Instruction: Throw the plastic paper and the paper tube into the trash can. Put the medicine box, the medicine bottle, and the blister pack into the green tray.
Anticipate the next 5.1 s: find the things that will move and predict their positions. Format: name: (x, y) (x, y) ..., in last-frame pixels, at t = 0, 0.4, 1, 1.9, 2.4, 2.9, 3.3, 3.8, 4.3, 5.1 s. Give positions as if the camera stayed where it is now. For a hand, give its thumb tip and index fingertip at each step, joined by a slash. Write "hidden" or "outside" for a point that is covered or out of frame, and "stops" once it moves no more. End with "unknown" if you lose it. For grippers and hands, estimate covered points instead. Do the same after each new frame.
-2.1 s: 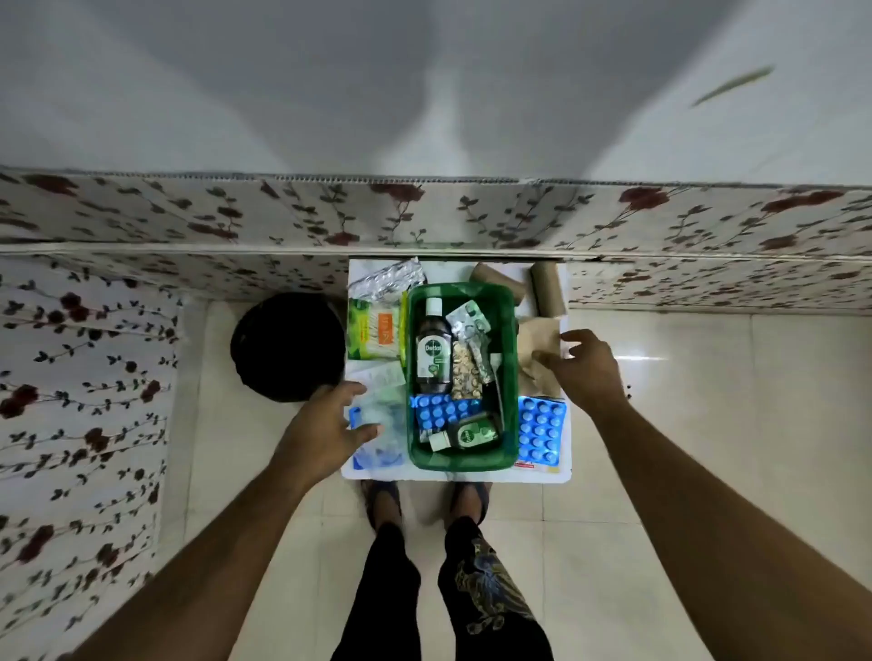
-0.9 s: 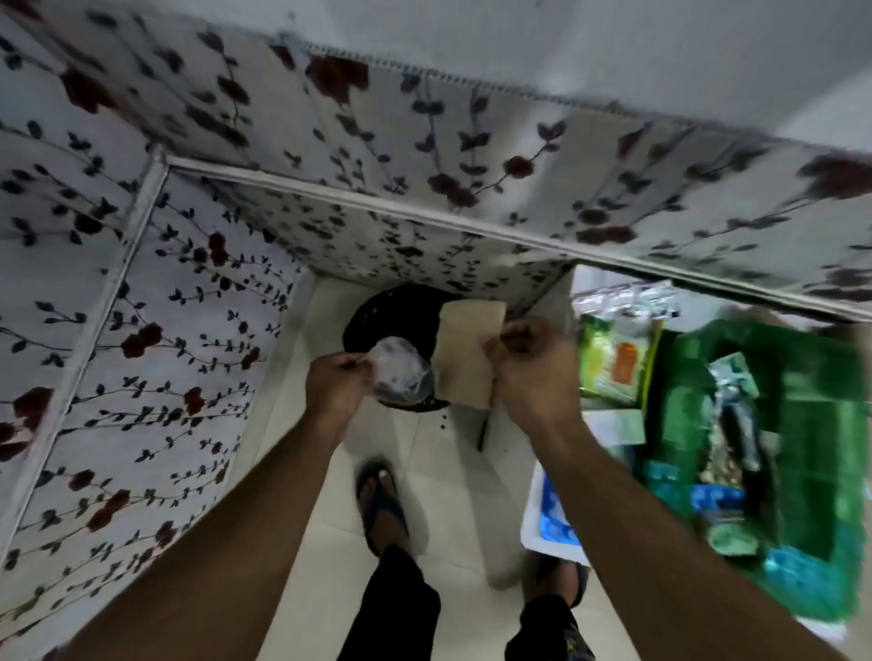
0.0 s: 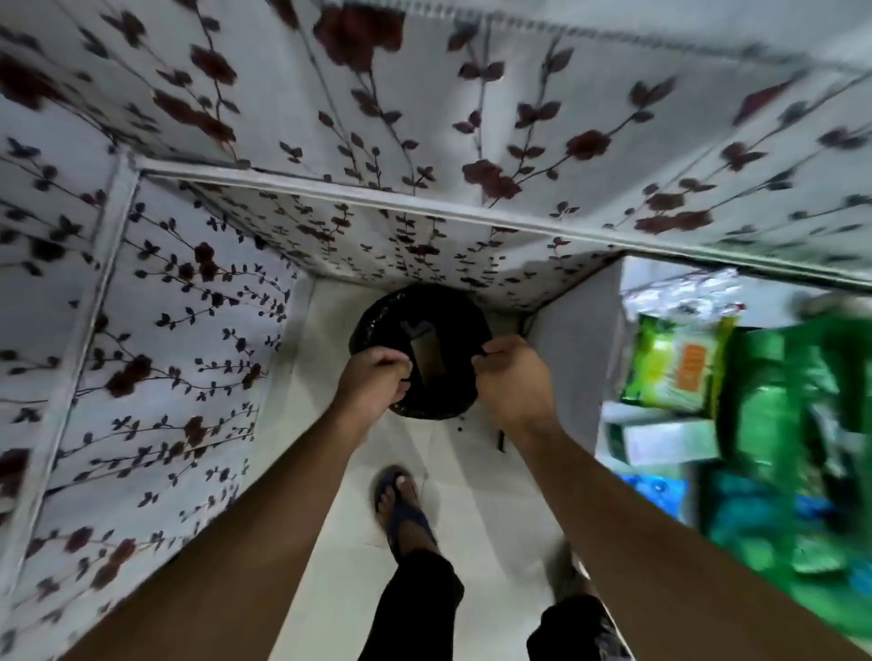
white and green medicine box: (665, 442) (665, 442) (667, 445) outside outside stops
small blue-lidded jar: (661, 550) (661, 550) (661, 550) (661, 550) (661, 550) (661, 550) (657, 553) outside outside outside
white gauze roll: hidden hidden outside outside outside outside outside outside outside (788, 533)
blue blister pack: (654, 493) (654, 493) (654, 493) (654, 493) (654, 493) (654, 493) (654, 493) (654, 493) (654, 493) (683, 552)
left hand: (405, 364)/(411, 362) (622, 433)/(632, 420) (671, 485)/(660, 432) outside (773, 376)/(799, 361) (699, 467)/(701, 441) (685, 586)/(671, 513) outside outside (677, 525)/(610, 500)
right hand: (486, 357)/(490, 350) outside outside outside outside outside outside outside outside outside

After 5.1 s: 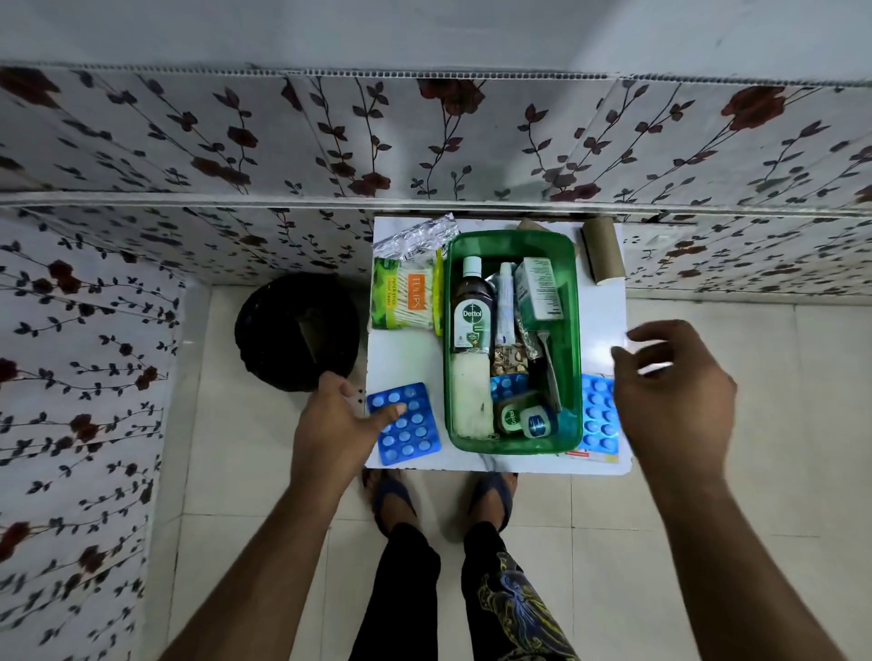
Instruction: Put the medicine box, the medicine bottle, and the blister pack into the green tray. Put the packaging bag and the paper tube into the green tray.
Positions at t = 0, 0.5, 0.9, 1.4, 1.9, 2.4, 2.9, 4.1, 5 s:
blue blister pack: (405, 423) (398, 421) (395, 352) (540, 387) (546, 398) stops
blue blister pack: (599, 414) (603, 413) (608, 408) (661, 342) (562, 344) (489, 393) (499, 387) stops
green and yellow cotton bud bag: (406, 293) (406, 293) (406, 293) (406, 293) (406, 293) (406, 293) (409, 292) (510, 274) (503, 296)
brown paper tube: (602, 248) (602, 248) (602, 248) (602, 248) (602, 248) (602, 248) (602, 247) (634, 271) (619, 285)
left hand: (400, 404)/(355, 396) (391, 416)/(363, 392) (358, 331)/(359, 317) (504, 356)/(513, 345) (429, 303)/(451, 278) (389, 340)/(401, 325) (404, 298)/(367, 270) (504, 277)/(484, 236) (502, 323)/(504, 263)
right hand: (618, 350)/(631, 337) (593, 403)/(621, 379) (625, 386)/(636, 379) (690, 321)/(701, 310) (569, 318)/(570, 306) (506, 369)/(498, 346) (617, 247)/(623, 243) (641, 279)/(641, 270) (616, 296)/(616, 289)

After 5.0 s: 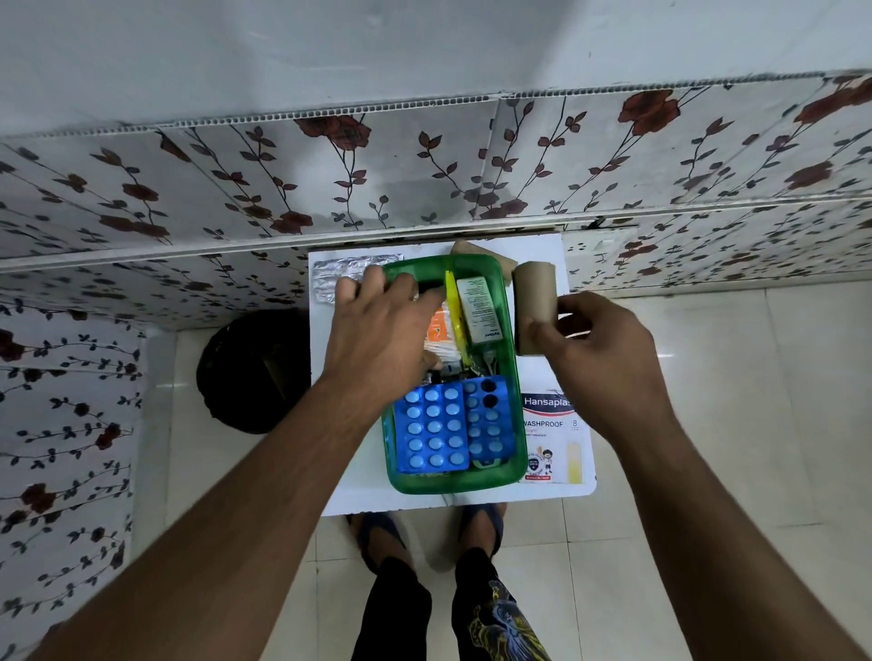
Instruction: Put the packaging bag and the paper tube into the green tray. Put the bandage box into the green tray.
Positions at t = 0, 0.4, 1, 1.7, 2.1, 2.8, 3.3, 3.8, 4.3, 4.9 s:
brown paper tube: (535, 307) (474, 393) (484, 399) stops
brown paper tube: (484, 255) (484, 255) (484, 255) (502, 259) (535, 313) (495, 358) (410, 430) (418, 444) stops
silver foil pill strip: (349, 275) (349, 275) (350, 279) (307, 291) (413, 421) (435, 427) (450, 422) stops
Hansaplast bandage pack: (553, 438) (553, 438) (553, 438) (553, 438) (553, 438) (553, 438) (553, 438) (552, 437) (551, 437) (604, 406)
left hand: (439, 352)/(433, 290) (354, 331)/(357, 304) (341, 289)/(308, 284) (267, 290)/(254, 275) (389, 369)/(411, 345) (431, 433)/(418, 373) (327, 379)/(334, 348) (359, 373)/(371, 347) (561, 345)/(578, 335) (601, 336)/(604, 305)
right hand: (538, 317)/(543, 308) (466, 409)/(482, 381) (524, 254)/(530, 238) (505, 256)/(522, 279) (539, 328)/(544, 327) (497, 359)/(510, 367) (408, 403)/(418, 397) (451, 399)/(460, 377) (565, 420)/(592, 402) (630, 396)/(637, 387)

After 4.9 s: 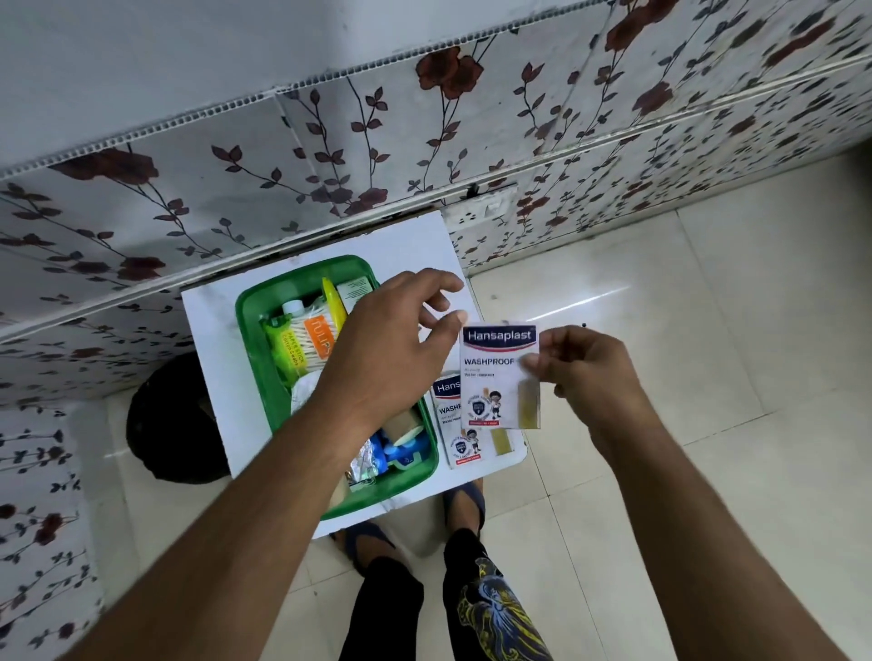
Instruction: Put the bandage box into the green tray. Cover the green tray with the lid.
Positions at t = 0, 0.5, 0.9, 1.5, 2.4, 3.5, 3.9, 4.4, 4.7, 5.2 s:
Hansaplast bandage pack: (500, 376) (286, 350) (303, 344) (305, 342) (305, 342) (305, 342) (305, 342) hidden hidden hidden
Hansaplast bandage pack: (467, 425) (466, 416) (471, 415) (394, 368) (353, 416) (442, 380) (442, 380) hidden hidden hidden
green plastic tray: (337, 387) (337, 387) (337, 387) (337, 387) (337, 387) (403, 357) (313, 393) (299, 390) (299, 390) (305, 397)
green lid with yellow label: hidden hidden hidden hidden hidden (299, 405) (180, 425) (278, 394) (294, 390) (309, 393)
left hand: (463, 314)/(463, 280) (276, 319)/(256, 289) (313, 362)/(280, 312) (243, 356)/(240, 322) (229, 408)/(234, 373) (259, 412)/(241, 434) (189, 409)/(162, 460) (361, 386)/(339, 390) (217, 355)/(186, 333) (251, 384)/(228, 344)
right hand: (524, 360)/(528, 349) (467, 390)/(499, 362) (479, 392)/(497, 372) (438, 322)/(437, 308) (364, 433)/(347, 381) (492, 361)/(484, 374) (383, 390)/(386, 385) (415, 368)/(395, 365) (370, 346)/(371, 328) (350, 389)/(359, 343)

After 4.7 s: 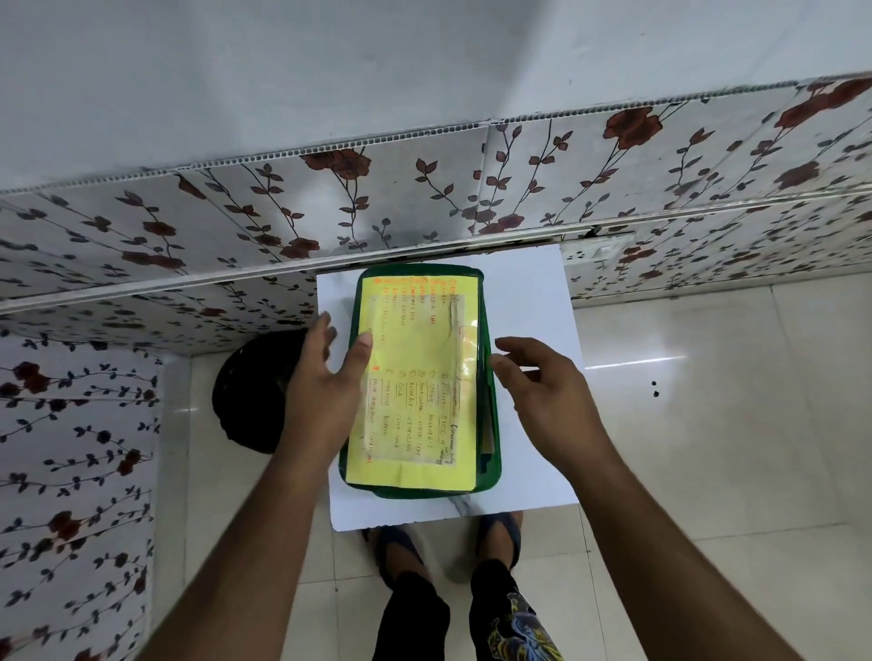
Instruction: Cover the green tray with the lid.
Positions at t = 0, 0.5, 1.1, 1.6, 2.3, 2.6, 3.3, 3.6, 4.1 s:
green plastic tray: (429, 382) (429, 388) (428, 390) (428, 390) (428, 390) (428, 390) (428, 390) (431, 388) (455, 380)
green lid with yellow label: (416, 380) (429, 385) (429, 390) (428, 388) (428, 388) (428, 387) (427, 389) (430, 386) (454, 379)
left hand: (365, 334)/(335, 311) (383, 366)/(368, 327) (367, 270)/(391, 289) (361, 267)/(375, 266) (391, 440)/(379, 417) (393, 483)/(393, 454) (391, 435)/(382, 414) (379, 386)/(390, 382) (402, 378)/(409, 371)
right hand: (498, 354)/(496, 339) (469, 390)/(479, 350) (474, 269)/(451, 286) (476, 273)/(461, 284) (466, 419)/(476, 397) (465, 461)/(469, 435) (459, 417)/(474, 399) (482, 365)/(470, 360) (502, 355)/(491, 344)

